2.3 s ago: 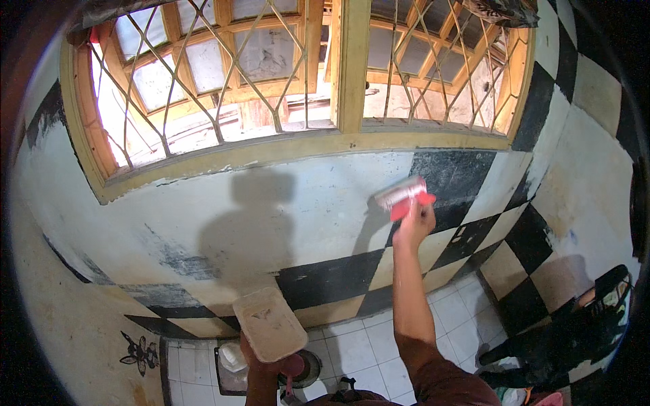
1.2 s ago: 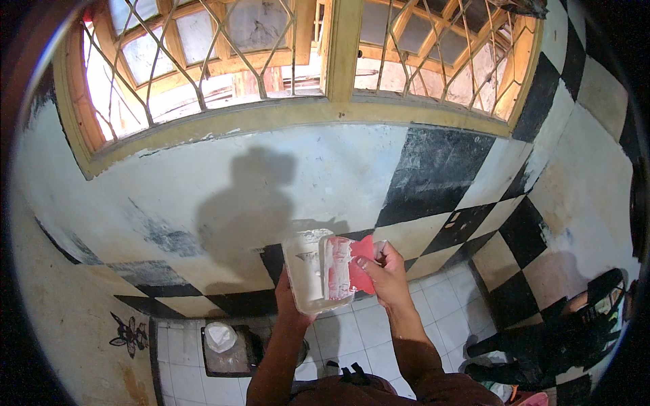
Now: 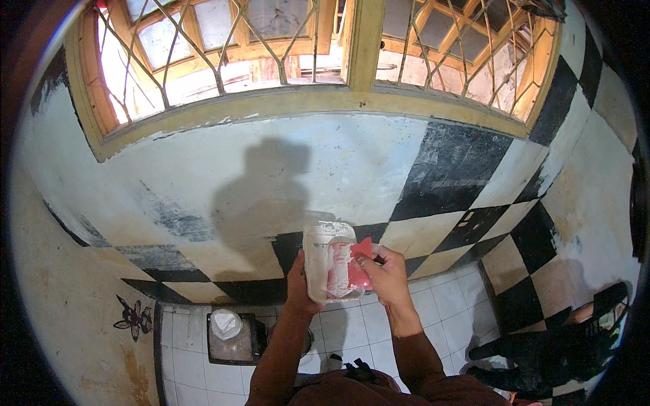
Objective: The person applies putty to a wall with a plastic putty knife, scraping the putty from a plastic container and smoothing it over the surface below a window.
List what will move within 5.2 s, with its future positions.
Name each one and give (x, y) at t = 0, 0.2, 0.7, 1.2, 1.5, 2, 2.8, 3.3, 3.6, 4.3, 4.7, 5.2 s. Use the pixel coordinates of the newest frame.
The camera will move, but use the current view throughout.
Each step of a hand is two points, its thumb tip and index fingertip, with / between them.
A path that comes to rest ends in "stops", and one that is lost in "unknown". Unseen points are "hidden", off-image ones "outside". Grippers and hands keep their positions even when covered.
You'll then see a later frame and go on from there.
red plastic putty knife: (348, 267) (341, 265) (349, 271) (345, 259) (350, 264) (358, 248) (383, 185) (396, 167) (397, 204) (412, 148) (395, 192) (377, 221)
rectangular plastic putty container: (329, 262) (339, 268) (326, 267) (331, 269) (329, 270) (319, 262) (276, 304) (254, 315) (263, 314) (256, 321) (259, 321) (262, 320)
left hand: (302, 251)/(325, 242) (312, 253)/(335, 246) (298, 258)/(322, 248) (301, 260)/(325, 250) (315, 265)/(325, 250) (305, 269)/(310, 247) (269, 317)/(272, 296) (267, 329)/(253, 305) (236, 320)/(253, 300) (247, 335)/(247, 309) stops
right hand: (360, 259)/(356, 251) (350, 257)/(346, 250) (357, 264)/(354, 257) (354, 254)/(350, 247) (361, 259)/(357, 251) (376, 253)/(372, 246) (397, 172)/(393, 174) (415, 156)/(412, 162) (413, 205)/(407, 203) (431, 147)/(426, 150) (383, 216)/(389, 213) (373, 242)/(372, 234)

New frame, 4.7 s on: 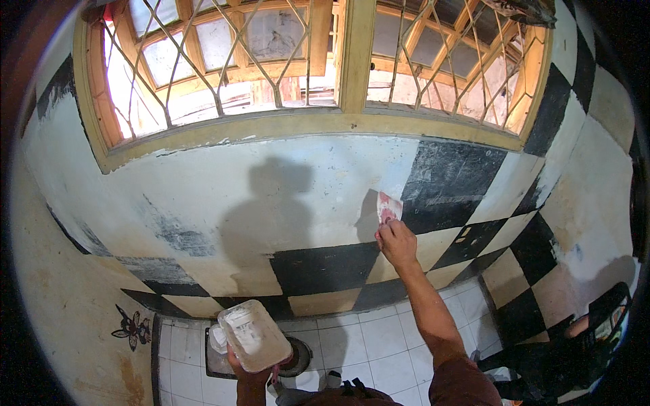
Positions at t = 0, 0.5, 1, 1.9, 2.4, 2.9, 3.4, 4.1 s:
red plastic putty knife: (389, 211) (374, 239) (417, 160) (398, 161) (388, 194) (373, 231) (399, 173) (397, 222)
rectangular plastic putty container: (255, 335) (258, 334) (262, 334) (271, 331) (267, 337) (275, 334) stops
left hand: (247, 348)/(246, 325) (245, 347)/(246, 323) (235, 341)/(252, 320) (247, 334)/(259, 319) (244, 339)/(259, 324) (243, 335)/(264, 318) (246, 335)/(264, 316) (254, 331)/(270, 316)
right hand: (378, 234)/(383, 231) (369, 260)/(368, 252) (409, 182)/(413, 181) (388, 187)/(391, 185) (379, 217)/(382, 213) (362, 251)/(363, 243) (388, 195)/(392, 190) (397, 215)/(399, 216)

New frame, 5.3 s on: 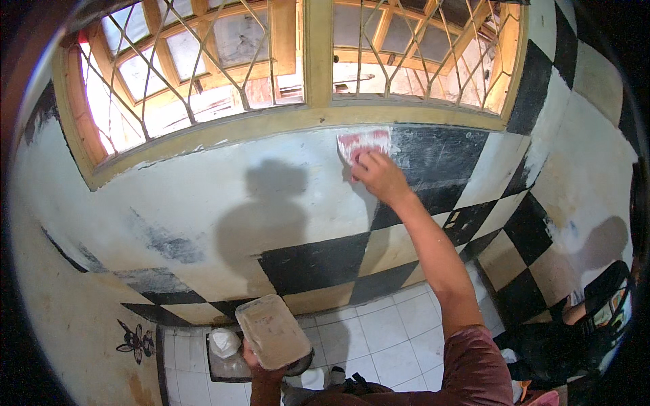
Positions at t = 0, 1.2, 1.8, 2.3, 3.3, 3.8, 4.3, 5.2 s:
red plastic putty knife: (364, 146) (317, 170) (367, 149) (381, 155) (334, 219) (319, 218) (311, 243) (303, 202)
rectangular plastic putty container: (273, 332) (280, 325) (283, 322) (284, 323) (275, 330) (272, 326) (254, 331) (250, 328)
left hand: (250, 336)/(261, 319) (252, 327)/(269, 308) (255, 327)/(274, 309) (256, 324)/(275, 306) (246, 332)/(263, 314) (242, 330)/(263, 315) (228, 332)/(244, 318) (223, 328)/(241, 314)
right hand: (359, 177)/(358, 171) (311, 195)/(311, 189) (360, 177)/(362, 171) (373, 186)/(375, 180) (325, 239)/(325, 233) (314, 239)/(310, 232) (321, 238)/(325, 237) (307, 194)/(307, 191)

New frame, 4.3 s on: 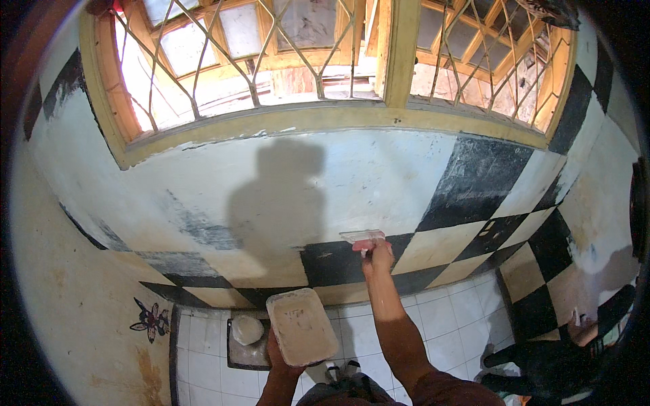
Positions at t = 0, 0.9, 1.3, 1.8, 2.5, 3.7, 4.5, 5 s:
red plastic putty knife: (365, 240) (364, 198) (353, 289) (352, 281) (345, 258) (367, 242) (371, 247) (361, 243)
rectangular plastic putty container: (302, 326) (297, 322) (313, 299) (324, 288) (329, 277) (351, 263) (352, 258) (358, 262)
left hand: (274, 326)/(291, 312) (268, 321)/(288, 308) (284, 290)/(304, 276) (297, 280)/(320, 268) (301, 269)/(323, 259) (320, 258)/(341, 243) (323, 256)/(342, 239) (326, 256)/(346, 241)
right hand: (375, 236)/(379, 235) (369, 190)/(369, 187) (371, 284)/(378, 276) (367, 274)/(380, 258) (354, 261)/(354, 247) (370, 241)/(366, 233) (378, 237)/(376, 225) (372, 235)/(366, 227)

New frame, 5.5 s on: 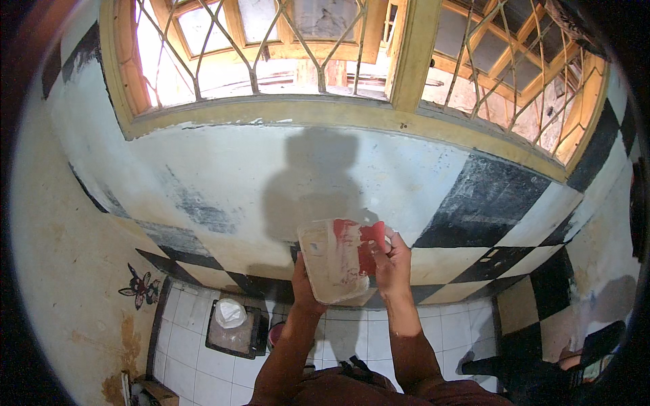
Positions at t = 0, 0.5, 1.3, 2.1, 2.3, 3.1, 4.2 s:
red plastic putty knife: (357, 251) (353, 262) (354, 248) (350, 257) (350, 248) (326, 201) (321, 245)
rectangular plastic putty container: (332, 261) (318, 260) (261, 283) (246, 304) (245, 305) (239, 310) (243, 314)
left hand: (305, 253)/(323, 240) (291, 256)/(311, 241) (233, 286)/(250, 272) (216, 304)/(237, 289) (216, 306)/(236, 291) (213, 313)/(232, 298) (215, 315)/(235, 300)
right hand: (371, 243)/(374, 227) (374, 261)/(369, 255) (364, 250)/(362, 247) (357, 262)/(356, 258) (356, 248)/(353, 245) (339, 197)/(334, 196) (330, 248)/(329, 244)

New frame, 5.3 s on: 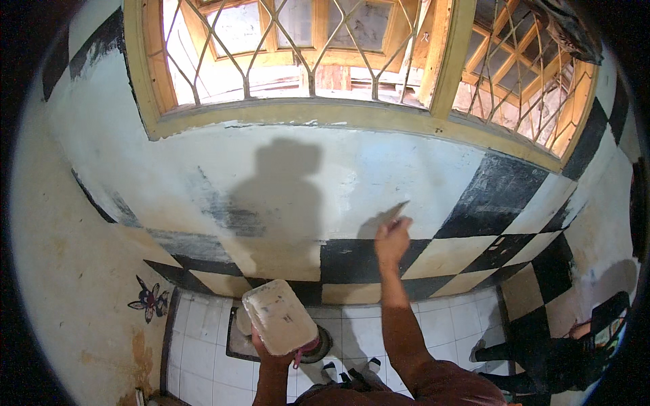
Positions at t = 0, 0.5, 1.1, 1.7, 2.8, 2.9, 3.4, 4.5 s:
red plastic putty knife: (394, 218) (363, 250) (395, 192) (365, 241) (412, 192) (418, 193) (411, 195) (377, 229)
rectangular plastic putty container: (279, 317) (284, 318) (285, 320) (282, 326) (297, 320) (297, 320) (298, 322) (306, 315)
left hand: (252, 322)/(269, 302) (257, 322)/(272, 306) (267, 325)/(281, 308) (255, 329)/(273, 312) (270, 322)/(290, 308) (269, 322)/(290, 309) (270, 322)/(292, 308) (289, 325)/(301, 305)
right hand: (387, 220)/(396, 221) (370, 255)/(376, 251) (409, 193)/(407, 191) (371, 235)/(366, 233) (423, 192)/(418, 193) (428, 190)/(423, 192) (398, 219)/(403, 211) (383, 234)/(390, 233)

